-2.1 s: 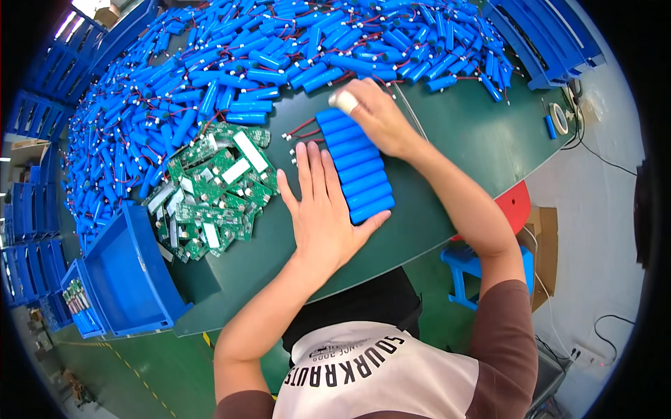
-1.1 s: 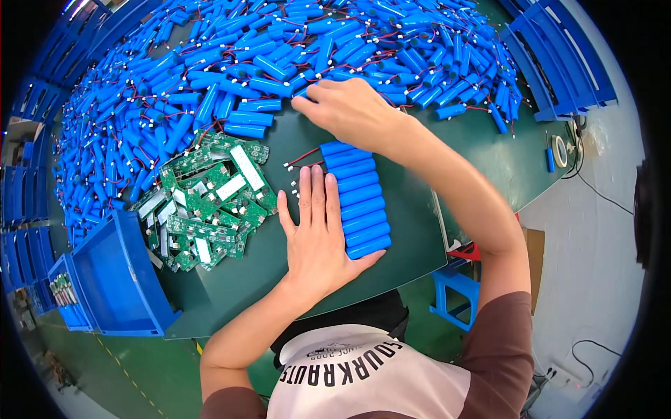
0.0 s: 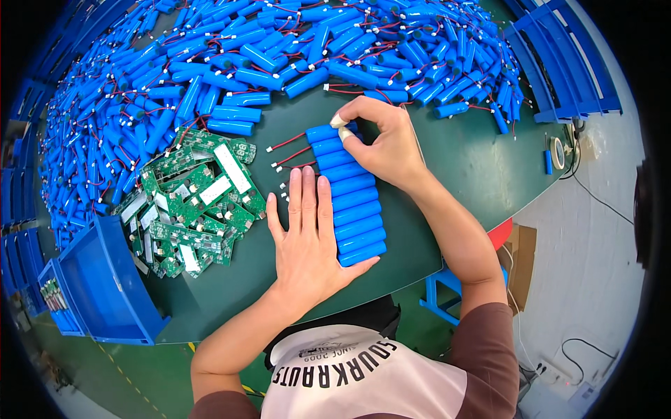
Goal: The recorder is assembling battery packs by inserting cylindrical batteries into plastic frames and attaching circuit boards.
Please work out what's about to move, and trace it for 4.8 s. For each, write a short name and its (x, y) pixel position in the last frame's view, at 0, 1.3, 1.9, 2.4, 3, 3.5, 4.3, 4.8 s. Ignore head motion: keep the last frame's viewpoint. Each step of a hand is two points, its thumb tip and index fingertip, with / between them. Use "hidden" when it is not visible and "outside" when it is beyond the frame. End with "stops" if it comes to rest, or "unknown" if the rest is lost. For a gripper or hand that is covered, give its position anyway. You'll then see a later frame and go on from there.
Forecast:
blue battery with red lead: (363, 253) (363, 253) (363, 253) (363, 253) (363, 253) (363, 253) (363, 253) (358, 235)
left hand: (369, 258)/(323, 176) (356, 261)/(314, 175) (431, 404)/(436, 378) (433, 391)/(434, 376) (422, 377)/(421, 372) (393, 304)/(394, 307) (363, 285)/(382, 273) (374, 250)/(387, 228)
right hand: (344, 132)/(340, 122) (347, 94)/(344, 115) (334, 103)/(325, 100) (346, 97)/(338, 100) (352, 93)/(336, 97) (351, 95)/(337, 95) (339, 104)/(323, 100) (374, 95)/(343, 93)

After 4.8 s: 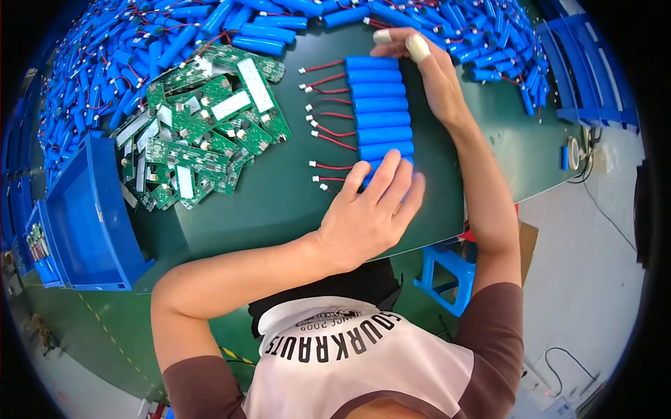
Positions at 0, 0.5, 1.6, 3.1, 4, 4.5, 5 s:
blue battery with red lead: (384, 178) (383, 167) hidden (387, 214) (354, 217) (336, 218) (352, 215)
green circuit board with white strip: hidden hidden (224, 251) (276, 236) (273, 240) (279, 243) (289, 247)
left hand: (396, 202)/(413, 178) (392, 199)/(405, 179) (263, 222)/(225, 203) (269, 229)/(269, 214) (277, 236)/(279, 226) (274, 234)/(272, 225) (216, 195)/(206, 191)
right hand: (415, 40)/(379, 37) (404, 43)/(374, 37) (325, 204)/(327, 201) (310, 218)/(311, 214) (310, 220)/(308, 220) (318, 213)/(312, 203) (350, 159)/(350, 147)

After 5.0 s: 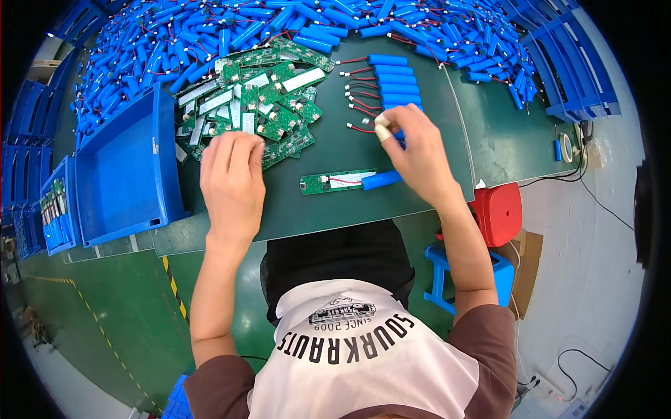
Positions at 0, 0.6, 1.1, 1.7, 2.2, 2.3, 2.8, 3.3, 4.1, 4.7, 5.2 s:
blue battery with red lead: (382, 180) (382, 180) (382, 180) (382, 180) (383, 185) (383, 186) (384, 192) stops
blue battery with red lead: (399, 135) (412, 140) (380, 152) hidden hidden hidden (378, 171) stops
blue battery with red lead: (406, 134) (406, 134) (406, 134) (406, 134) (406, 134) (406, 134) (406, 134) (419, 133) (396, 143) stops
green circuit board with white strip: (333, 182) (333, 182) (333, 182) (333, 182) (333, 182) (333, 182) (343, 196) stops
green circuit board with white strip: hidden (350, 156) (352, 164) (333, 181) (331, 188) (330, 187) (341, 179) (335, 180) stops
green circuit board with white strip: hidden hidden hidden hidden hidden hidden hidden hidden (305, 154) (253, 157) (253, 157)
green circuit board with white strip: hidden hidden hidden hidden hidden hidden hidden hidden (326, 122) (262, 111) (269, 85)
left hand: (267, 153)/(262, 145) (335, 153)/(340, 148) (341, 152)/(351, 132) (315, 193)/(320, 175) (321, 192)/(324, 178) (320, 191)/(323, 176) (314, 188)/(314, 172) (286, 148)/(285, 143) (277, 149)/(280, 148) (263, 130)/(265, 129) (302, 125)/(303, 117)
right hand: (380, 133)/(380, 123) (383, 126)/(384, 118) (354, 149)/(357, 140) (350, 173)/(349, 169) (343, 181)/(340, 174) (341, 183)/(341, 174) (386, 193)/(378, 164) (365, 128)/(366, 122) (374, 136)/(378, 127) stops

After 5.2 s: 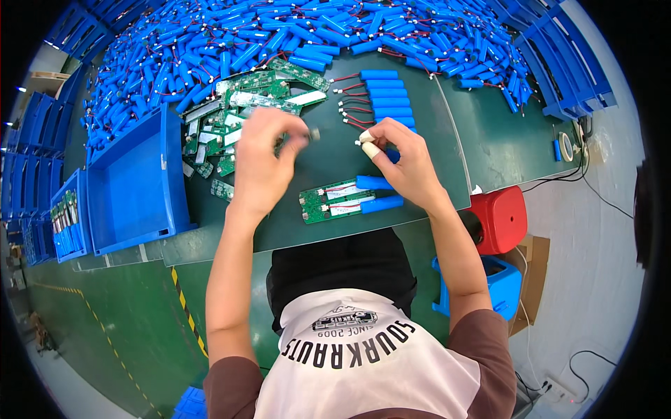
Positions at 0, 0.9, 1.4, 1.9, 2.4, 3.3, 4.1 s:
blue battery with red lead: (392, 155) (377, 161) hidden hidden hidden hidden (369, 170)
green circuit board with white strip: (302, 135) (314, 163) (319, 176) (323, 176) (324, 178) (324, 183) (331, 179)
left hand: (299, 142)/(299, 134) (344, 163)/(345, 145) (310, 190)/(311, 172) (314, 193)/(314, 173) (317, 194)/(317, 174) (317, 195)/(317, 173) (241, 178)/(256, 168)
right hand: (368, 148)/(367, 140) (356, 160)/(354, 149) (334, 168)/(335, 164) (336, 170)/(336, 167) (337, 171)/(337, 165) (337, 174)/(333, 168) (363, 131)/(364, 120)

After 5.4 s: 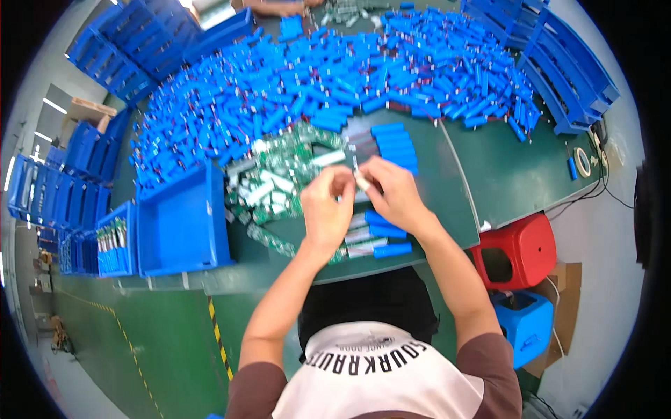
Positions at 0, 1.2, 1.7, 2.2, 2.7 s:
blue battery with red lead: (377, 186) hidden hidden hidden (377, 203)
green circuit board with white strip: (354, 196) (344, 213) (342, 216) (343, 217) (341, 211)
left hand: (349, 182)/(347, 173) (335, 227)/(336, 212) (336, 231)/(337, 213) (340, 236)/(338, 213) (303, 231)/(304, 215)
right hand: (363, 183)/(363, 175) (354, 206)/(356, 202) (356, 210)/(357, 204) (358, 212)/(357, 208) (365, 178)/(364, 173)

